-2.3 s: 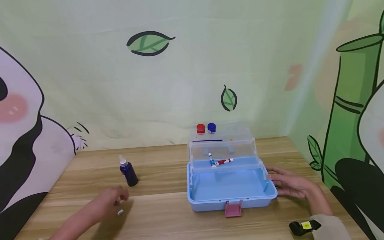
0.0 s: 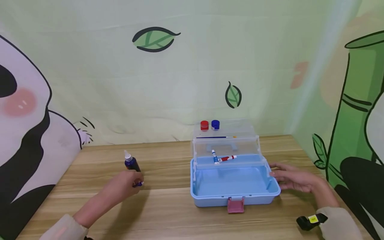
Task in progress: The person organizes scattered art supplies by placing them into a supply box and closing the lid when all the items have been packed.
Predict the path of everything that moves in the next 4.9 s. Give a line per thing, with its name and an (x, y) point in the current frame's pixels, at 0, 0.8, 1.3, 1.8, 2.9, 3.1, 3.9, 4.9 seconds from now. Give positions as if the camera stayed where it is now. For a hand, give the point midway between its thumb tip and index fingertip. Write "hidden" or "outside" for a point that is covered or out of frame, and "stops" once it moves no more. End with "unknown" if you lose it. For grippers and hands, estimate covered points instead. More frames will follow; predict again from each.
purple paint tube: (138, 185) (150, 171) (161, 163) (176, 158) (195, 135) (203, 139) (219, 146) (229, 155)
left hand: (143, 180) (155, 168) (164, 162) (179, 157) (195, 137) (201, 140) (215, 148) (226, 154)

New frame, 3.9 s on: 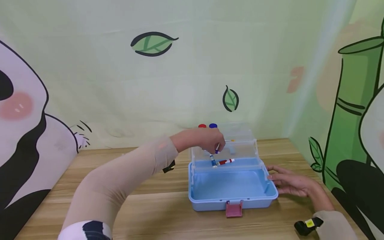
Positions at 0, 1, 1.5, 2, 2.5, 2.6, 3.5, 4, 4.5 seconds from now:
purple paint tube: (217, 149) (227, 158) (225, 159) (221, 159) stops
dark blue squeeze bottle: (127, 163) (127, 163) (127, 163) (127, 163) (127, 163) (127, 163) (127, 163) (131, 171) (131, 171)
left hand: (212, 151) (224, 157) (222, 157) (203, 147) (156, 152) (148, 153) (130, 159) (133, 163) (135, 164)

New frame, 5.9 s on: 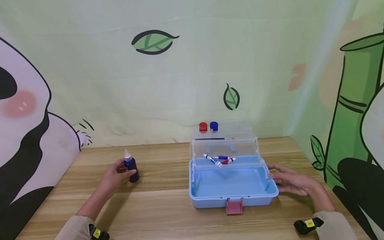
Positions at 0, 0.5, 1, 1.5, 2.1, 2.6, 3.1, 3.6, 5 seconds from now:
dark blue squeeze bottle: (131, 168) (134, 166) (136, 162) (138, 158) (149, 155) (166, 154) (182, 154) (186, 155) (221, 165)
left hand: (136, 161) (137, 158) (140, 154) (143, 150) (153, 149) (170, 149) (184, 151) (187, 153) (219, 164)

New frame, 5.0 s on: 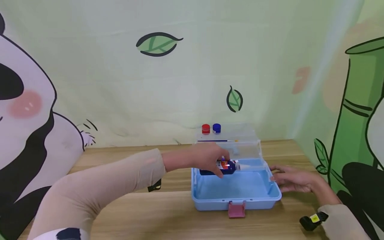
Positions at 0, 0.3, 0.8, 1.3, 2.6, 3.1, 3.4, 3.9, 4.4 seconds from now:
dark blue squeeze bottle: (223, 167) (231, 172) (236, 178) (235, 186) (231, 188) stops
left hand: (221, 167) (229, 169) (232, 175) (231, 183) (222, 169) (188, 163) (191, 168) (192, 169) (188, 166)

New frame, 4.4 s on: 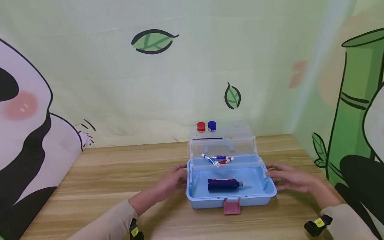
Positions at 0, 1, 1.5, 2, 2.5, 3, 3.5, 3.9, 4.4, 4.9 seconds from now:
blue supply box with clear lid: (229, 173) (228, 173) (228, 173) (222, 173) (211, 162) (209, 162) (207, 167) stops
left hand: (187, 164) (188, 145) (187, 145) (181, 140) (170, 135) (167, 134) (170, 147) (168, 154) (169, 154) (191, 173)
right hand: (258, 165) (244, 142) (244, 142) (240, 137) (235, 129) (236, 129) (238, 147) (237, 155) (234, 159) (233, 158)

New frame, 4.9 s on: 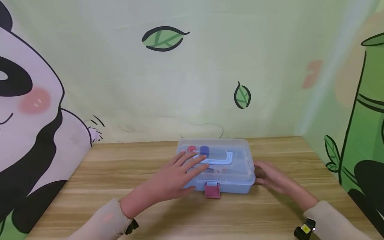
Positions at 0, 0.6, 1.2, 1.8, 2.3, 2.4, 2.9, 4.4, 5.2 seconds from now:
left hand: (198, 172) (201, 166) (215, 181) (218, 191) (216, 180) (215, 179) (216, 172) (211, 167) unknown

